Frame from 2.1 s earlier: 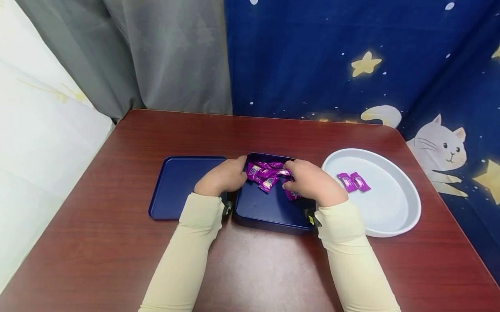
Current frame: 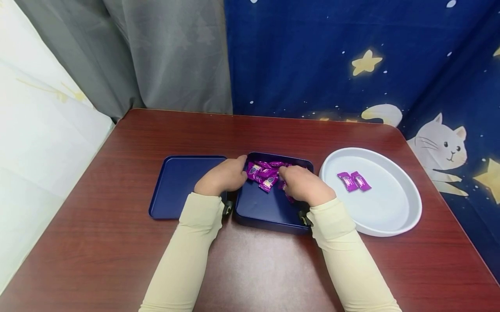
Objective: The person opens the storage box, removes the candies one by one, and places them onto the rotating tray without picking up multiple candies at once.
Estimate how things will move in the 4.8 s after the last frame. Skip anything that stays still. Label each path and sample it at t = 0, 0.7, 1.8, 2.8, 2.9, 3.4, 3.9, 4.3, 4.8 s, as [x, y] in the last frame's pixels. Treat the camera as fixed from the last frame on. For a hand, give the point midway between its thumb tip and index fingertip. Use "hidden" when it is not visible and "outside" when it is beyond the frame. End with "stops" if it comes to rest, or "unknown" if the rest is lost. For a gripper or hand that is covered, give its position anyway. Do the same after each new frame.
purple wrapped candy: [284, 185] [283, 181] [294, 176] [315, 170] [318, 169] [336, 167] [348, 173] [352, 176] [360, 181]
right hand: [279, 185] [279, 180] [288, 172] [311, 167] [314, 166] [332, 167] [347, 172] stops

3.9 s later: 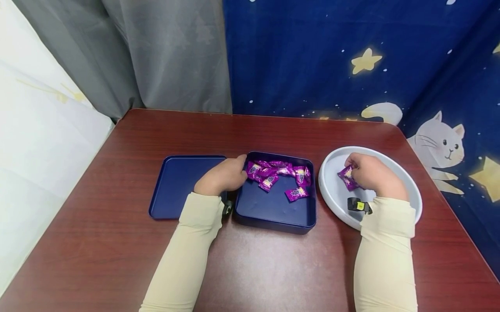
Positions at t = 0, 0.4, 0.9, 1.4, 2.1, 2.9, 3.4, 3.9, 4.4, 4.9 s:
purple wrapped candy: [347, 172] [350, 175] [359, 180] stops
right hand: [346, 171] [348, 173] [349, 171] [346, 163] [337, 159] [310, 158] [290, 165] [281, 176] [279, 184] [280, 189]

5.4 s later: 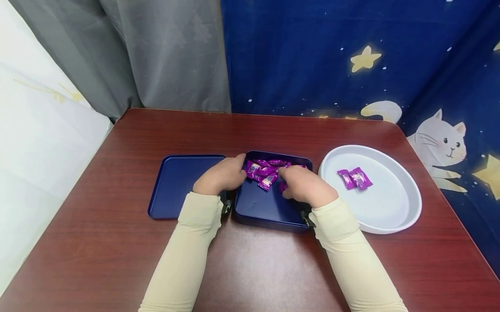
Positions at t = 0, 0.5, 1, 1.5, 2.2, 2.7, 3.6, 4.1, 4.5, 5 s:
purple wrapped candy: [283, 186] [282, 186] [282, 188] [280, 187] [278, 198] [278, 193] [277, 188] [279, 183] [279, 182] [284, 178]

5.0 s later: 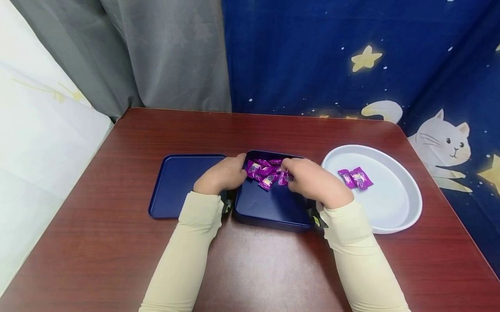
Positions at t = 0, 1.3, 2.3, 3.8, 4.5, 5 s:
purple wrapped candy: [284, 178] [324, 163] [351, 167] [363, 190] stops
right hand: [281, 179] [321, 166] [347, 169] [346, 166] [337, 163] [321, 160]

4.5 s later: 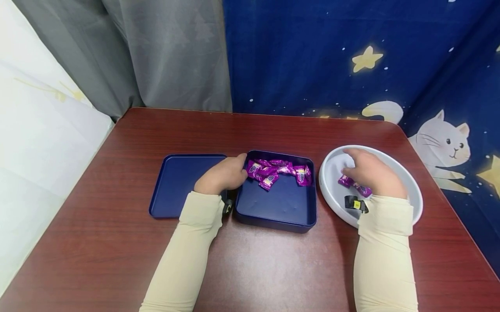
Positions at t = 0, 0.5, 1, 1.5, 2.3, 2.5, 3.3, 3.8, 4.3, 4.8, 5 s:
purple wrapped candy: [268, 181] [268, 181] [268, 181] [268, 181] [268, 181] [268, 181] [267, 185] [273, 190] stops
right hand: [338, 163] [322, 160] [304, 163] [288, 167] [269, 178] [267, 181] [267, 190] [274, 193] [269, 191] [272, 195] [273, 196]

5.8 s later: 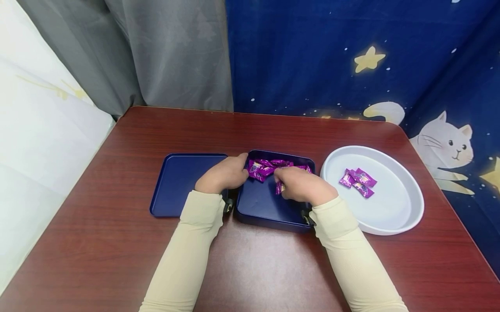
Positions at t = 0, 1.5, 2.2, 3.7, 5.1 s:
purple wrapped candy: [280, 187] [293, 177] [306, 173] [332, 164] [346, 172]
right hand: [276, 189] [289, 178] [301, 173] [329, 167] [343, 172]

